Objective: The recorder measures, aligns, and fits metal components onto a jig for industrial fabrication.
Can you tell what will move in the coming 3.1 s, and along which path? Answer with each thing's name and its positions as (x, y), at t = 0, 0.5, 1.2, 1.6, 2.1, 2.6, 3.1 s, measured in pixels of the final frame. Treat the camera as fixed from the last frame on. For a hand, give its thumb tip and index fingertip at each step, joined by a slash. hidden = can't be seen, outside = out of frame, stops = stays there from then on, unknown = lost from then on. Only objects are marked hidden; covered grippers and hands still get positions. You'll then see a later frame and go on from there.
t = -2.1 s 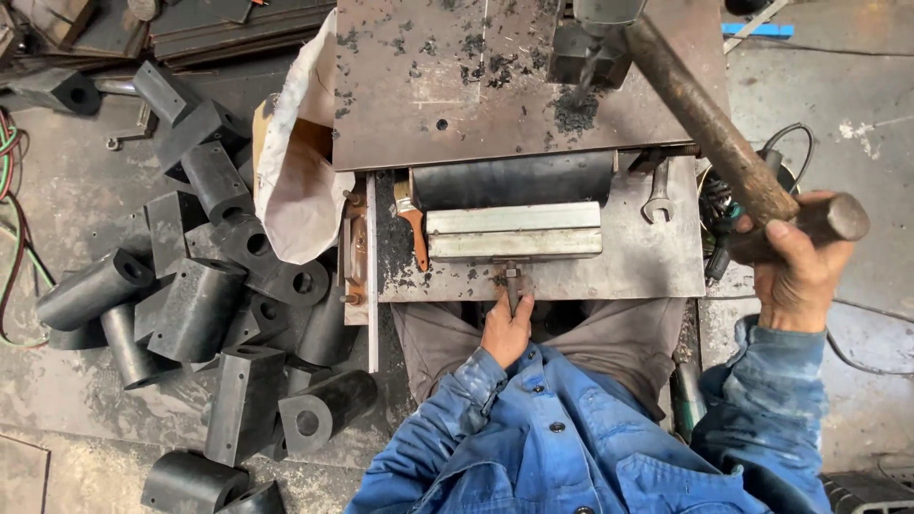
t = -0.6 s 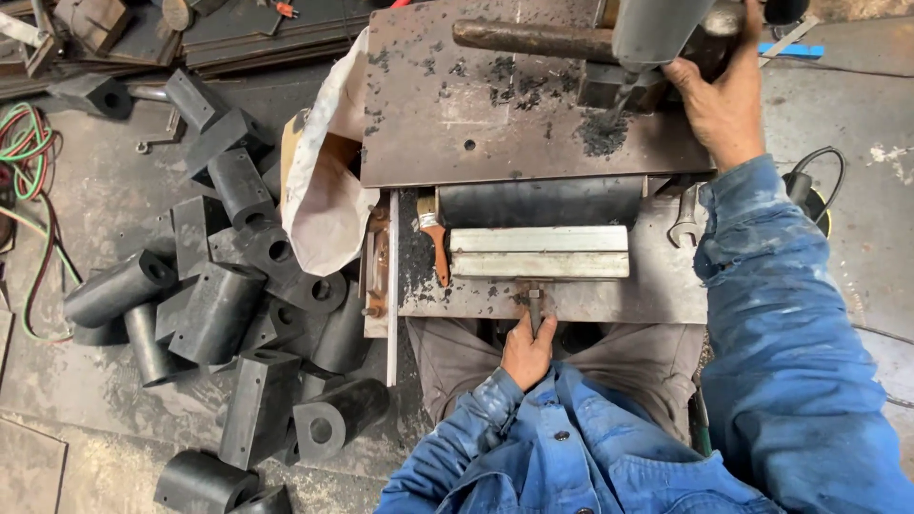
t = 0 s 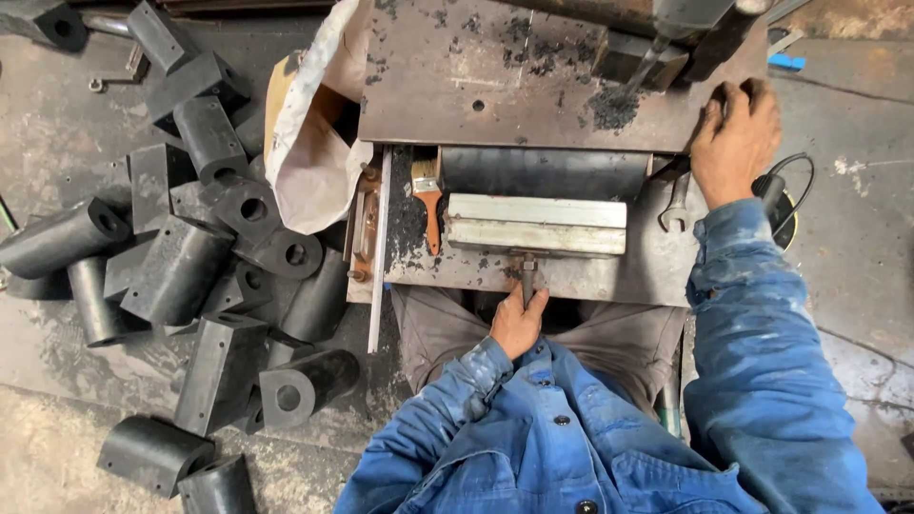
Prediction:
orange-handled paintbrush: (428, 198) (428, 198) (428, 198) (428, 198) (428, 198) (413, 200) (390, 218)
left hand: (543, 291)/(532, 292) (547, 293)/(545, 302) (573, 133)/(572, 98) (556, 64)/(552, 50) (472, 61)/(452, 32) (418, 230)/(408, 217) (383, 267)/(390, 272)
right hand: (712, 109)/(732, 84) (717, 112)/(725, 90) (735, 101)/(736, 90) (734, 102)/(736, 85) (730, 102)/(733, 90) (726, 111)/(735, 96) (764, 95)/(780, 76)

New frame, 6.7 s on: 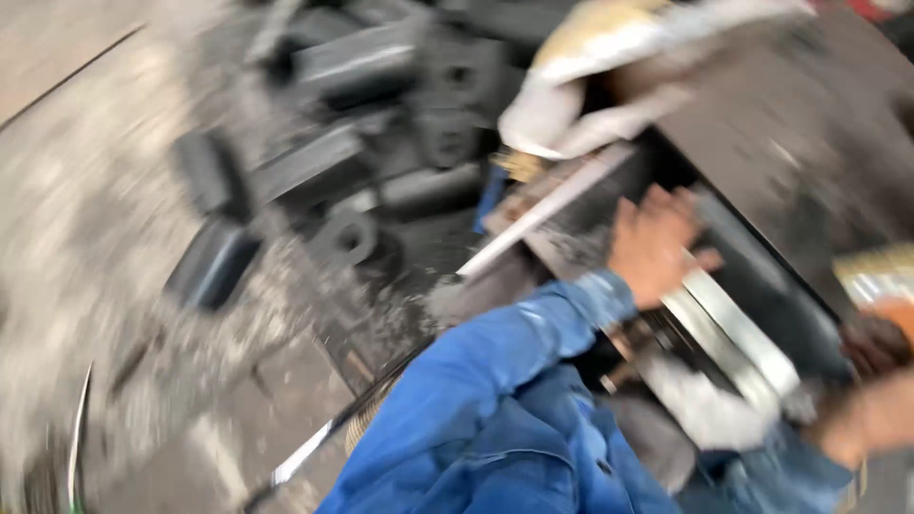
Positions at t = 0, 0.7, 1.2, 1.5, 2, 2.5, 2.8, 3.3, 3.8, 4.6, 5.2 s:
orange-handled paintbrush: hidden outside (905, 231) (836, 176) (802, 193) (775, 188) outside outside outside outside (905, 361)
left hand: (715, 259)/(705, 209) (732, 229)/(703, 173) (723, 226)/(693, 171) (724, 228)/(694, 172) (723, 237)/(701, 179) (712, 241)/(693, 183) (723, 238)/(695, 181) (728, 239)/(702, 181) (722, 240)/(692, 182) (721, 244)/(694, 186) (731, 247)/(707, 188)

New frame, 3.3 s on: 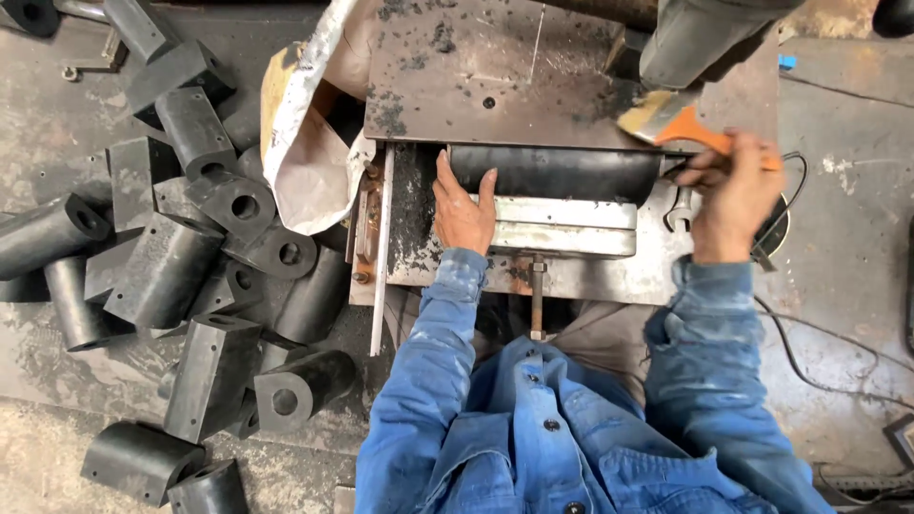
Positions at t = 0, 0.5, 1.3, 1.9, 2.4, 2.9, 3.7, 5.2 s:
orange-handled paintbrush: (685, 127) (705, 142) (677, 160) (651, 157) (620, 166) (697, 125) (616, 74) (484, 33)
left hand: (492, 172)/(439, 150) (491, 175)/(436, 155) (491, 180)/(438, 158) (499, 175)/(446, 153) (502, 175)/(447, 153) (502, 176)/(448, 153) (492, 183)/(467, 161) (478, 175)/(457, 153)
right hand: (759, 139)/(745, 140) (751, 141)/(738, 145) (669, 196)/(675, 187) (649, 200)/(653, 184) (636, 206)/(643, 193) (749, 148)/(748, 127) (612, 87)/(617, 69) (488, 84)/(481, 59)

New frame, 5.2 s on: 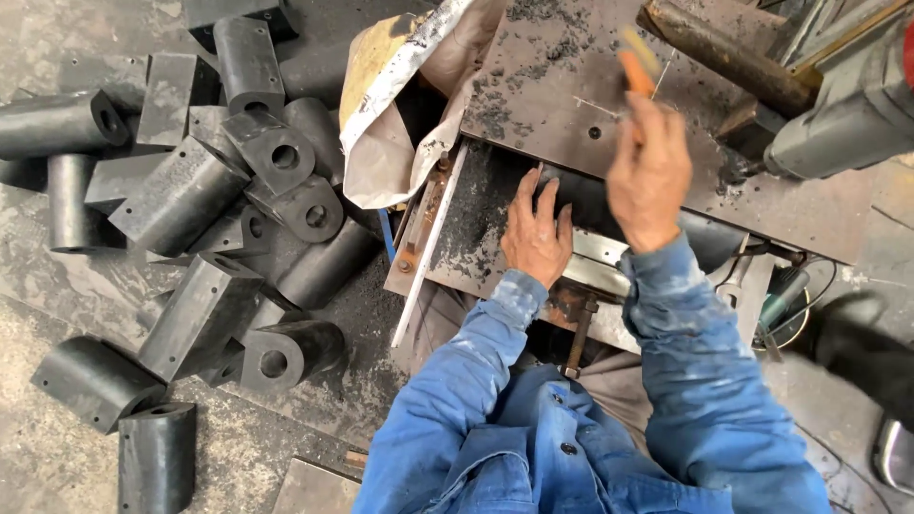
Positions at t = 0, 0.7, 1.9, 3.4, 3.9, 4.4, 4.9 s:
orange-handled paintbrush: (638, 74) (539, 18) (561, 135) (568, 115) (571, 176) (761, 241) (745, 219)
left hand: (567, 210)/(554, 182) (566, 206)/(555, 178) (557, 210)/(547, 182) (561, 204)/(555, 178) (552, 207)/(544, 184) stops
right hand: (621, 125)/(625, 98) (540, 60)/(541, 32) (615, 132)/(606, 127) (619, 139)/(612, 124) (630, 212)/(623, 194) (804, 291)/(797, 280) (828, 268)/(821, 263)

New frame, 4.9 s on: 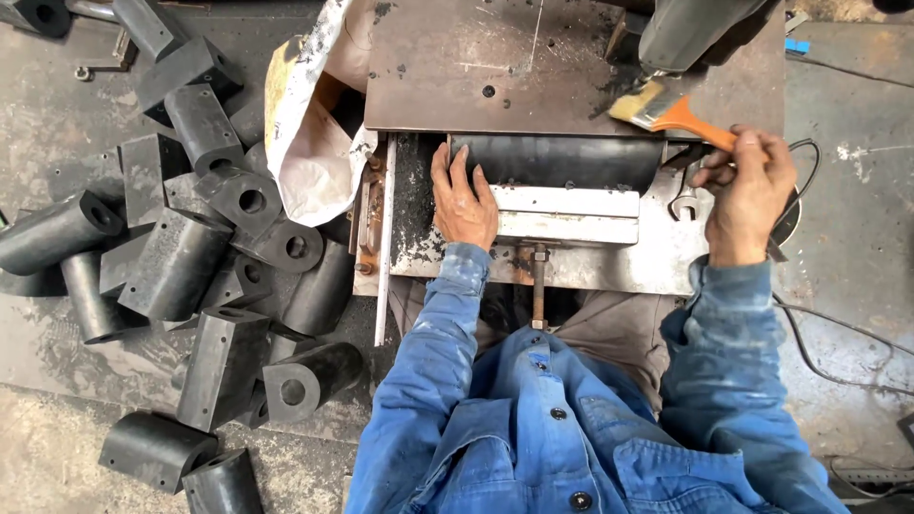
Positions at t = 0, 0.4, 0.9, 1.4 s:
orange-handled paintbrush: (677, 117) (666, 149) (516, 110) (485, 39)
right hand: (769, 141)/(763, 138) (747, 168)/(733, 170) (564, 150)/(559, 134) (514, 182)/(509, 156)

